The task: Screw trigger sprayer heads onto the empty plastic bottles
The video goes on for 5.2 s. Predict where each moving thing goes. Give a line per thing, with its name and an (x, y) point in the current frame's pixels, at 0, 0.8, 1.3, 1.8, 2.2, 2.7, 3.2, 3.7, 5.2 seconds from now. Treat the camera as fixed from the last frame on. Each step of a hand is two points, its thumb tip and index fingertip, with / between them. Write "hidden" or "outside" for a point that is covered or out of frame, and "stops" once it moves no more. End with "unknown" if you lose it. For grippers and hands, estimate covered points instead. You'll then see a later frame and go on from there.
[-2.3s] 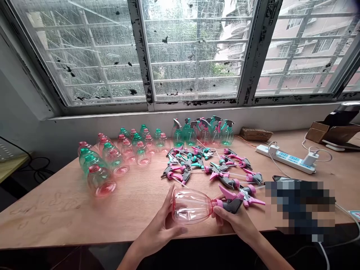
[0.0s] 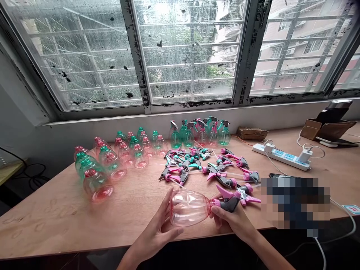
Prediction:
pink plastic bottle: (190, 208) (189, 209) (189, 210) (189, 226) (188, 218) (188, 216) (186, 216) (184, 223) (229, 131)
pink and grey trigger sprayer: (228, 204) (227, 204) (227, 204) (226, 206) (231, 218) (232, 216) (233, 227) (230, 240) (234, 120)
left hand: (179, 227)/(169, 189) (177, 225)/(171, 189) (179, 229)/(170, 189) (178, 246)/(175, 210) (174, 232)/(170, 197) (176, 229)/(170, 196) (177, 232)/(170, 195) (172, 233)/(170, 196) unknown
right hand: (210, 207)/(211, 208) (210, 209)/(211, 210) (210, 209)/(211, 209) (212, 217)/(213, 220) (211, 229)/(212, 220) (212, 226)/(213, 221) (211, 227)/(212, 221) (210, 244)/(208, 223) (233, 121)/(235, 126)

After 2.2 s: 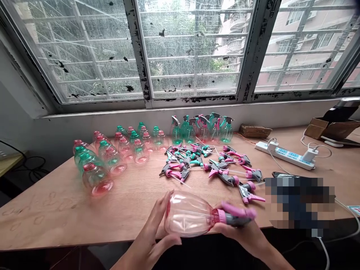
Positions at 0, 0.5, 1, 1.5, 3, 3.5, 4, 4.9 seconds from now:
pink plastic bottle: (189, 214) (190, 213) (187, 212) (185, 220) (232, 127) (224, 129) stops
pink and grey trigger sprayer: (235, 217) (236, 214) (236, 226) (234, 240) (237, 116) (227, 114) stops
pink plastic bottle: (98, 181) (98, 181) (98, 181) (98, 181) (98, 181) (98, 181) (98, 181) (182, 202)
right hand: (213, 227)/(214, 218) (214, 224)/(214, 218) (213, 225)/(214, 219) (212, 242)/(210, 221) (236, 118)/(238, 123) (229, 117)/(229, 120) (250, 124)/(247, 125) (206, 164)/(209, 162)

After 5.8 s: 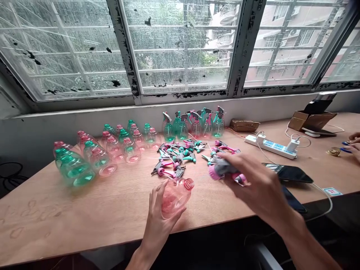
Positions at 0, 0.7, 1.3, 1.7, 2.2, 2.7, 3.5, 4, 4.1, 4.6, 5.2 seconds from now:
pink plastic bottle: (176, 197) (182, 198) (183, 195) (182, 196) (181, 197) (182, 199) (185, 195) (185, 197) (186, 196) (186, 196) (184, 202)
pink and grey trigger sprayer: (226, 170) (214, 197) (214, 196) (214, 197) (214, 198) (215, 196) (217, 194) (216, 194) (217, 192) (216, 195) (216, 198)
left hand: (183, 204)/(170, 180) (177, 202)/(169, 179) (179, 207)/(165, 178) (179, 209)/(164, 178) (178, 208)/(165, 179) (180, 212)/(165, 180) (181, 210)/(165, 178) (170, 202)/(172, 181) (176, 211)/(170, 180) (173, 213)/(168, 180) (175, 214)/(163, 182)
right hand: (229, 172)/(218, 160) (202, 197)/(204, 197) (203, 196)/(204, 193) (203, 198)/(205, 193) (204, 199)/(205, 195) (204, 199)/(204, 192) (206, 194)/(207, 192) (207, 192)/(207, 189) (208, 189)/(208, 187) (205, 190)/(205, 190) (204, 194)/(203, 191)

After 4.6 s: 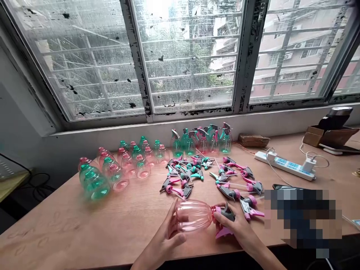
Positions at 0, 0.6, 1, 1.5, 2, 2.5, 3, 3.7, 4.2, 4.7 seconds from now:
left hand: (182, 235)/(177, 199) (184, 236)/(173, 201) (186, 235)/(173, 198) (185, 237)/(172, 199) (191, 229)/(173, 192) (193, 230)/(175, 192) (193, 234)/(175, 192) (186, 224)/(176, 194) (188, 229)/(176, 194) (191, 234)/(176, 193)
right hand: (214, 212)/(214, 211) (213, 216)/(212, 213) (213, 216)/(213, 214) (212, 219)/(213, 215) (213, 216)/(214, 213) (214, 216)/(214, 213) (215, 215)/(216, 212) (214, 217)/(215, 212) (213, 218)/(214, 212) (213, 222)/(213, 215)

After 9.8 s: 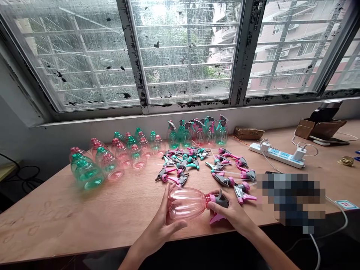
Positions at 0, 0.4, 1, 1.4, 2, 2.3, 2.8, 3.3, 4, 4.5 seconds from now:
pink plastic bottle: (187, 203) (188, 202) (186, 202) (186, 201) (186, 204) (188, 202) (189, 203) (187, 203) (192, 193) (190, 205)
left hand: (187, 219)/(170, 181) (186, 220)/(168, 181) (182, 214)/(170, 182) (184, 217)/(167, 181) (183, 219)/(170, 183) (186, 221)/(168, 182) (185, 221)/(170, 183) (184, 220)/(168, 182) (184, 196)/(185, 198) (183, 223)/(174, 191)
right hand: (208, 202)/(209, 199) (208, 202)/(209, 200) (206, 205)/(208, 200) (207, 204)/(208, 200) (207, 206)/(207, 199) (209, 202)/(209, 199) (209, 201)/(209, 197) (208, 202)/(209, 199) (213, 196)/(214, 192) (209, 204)/(211, 199)

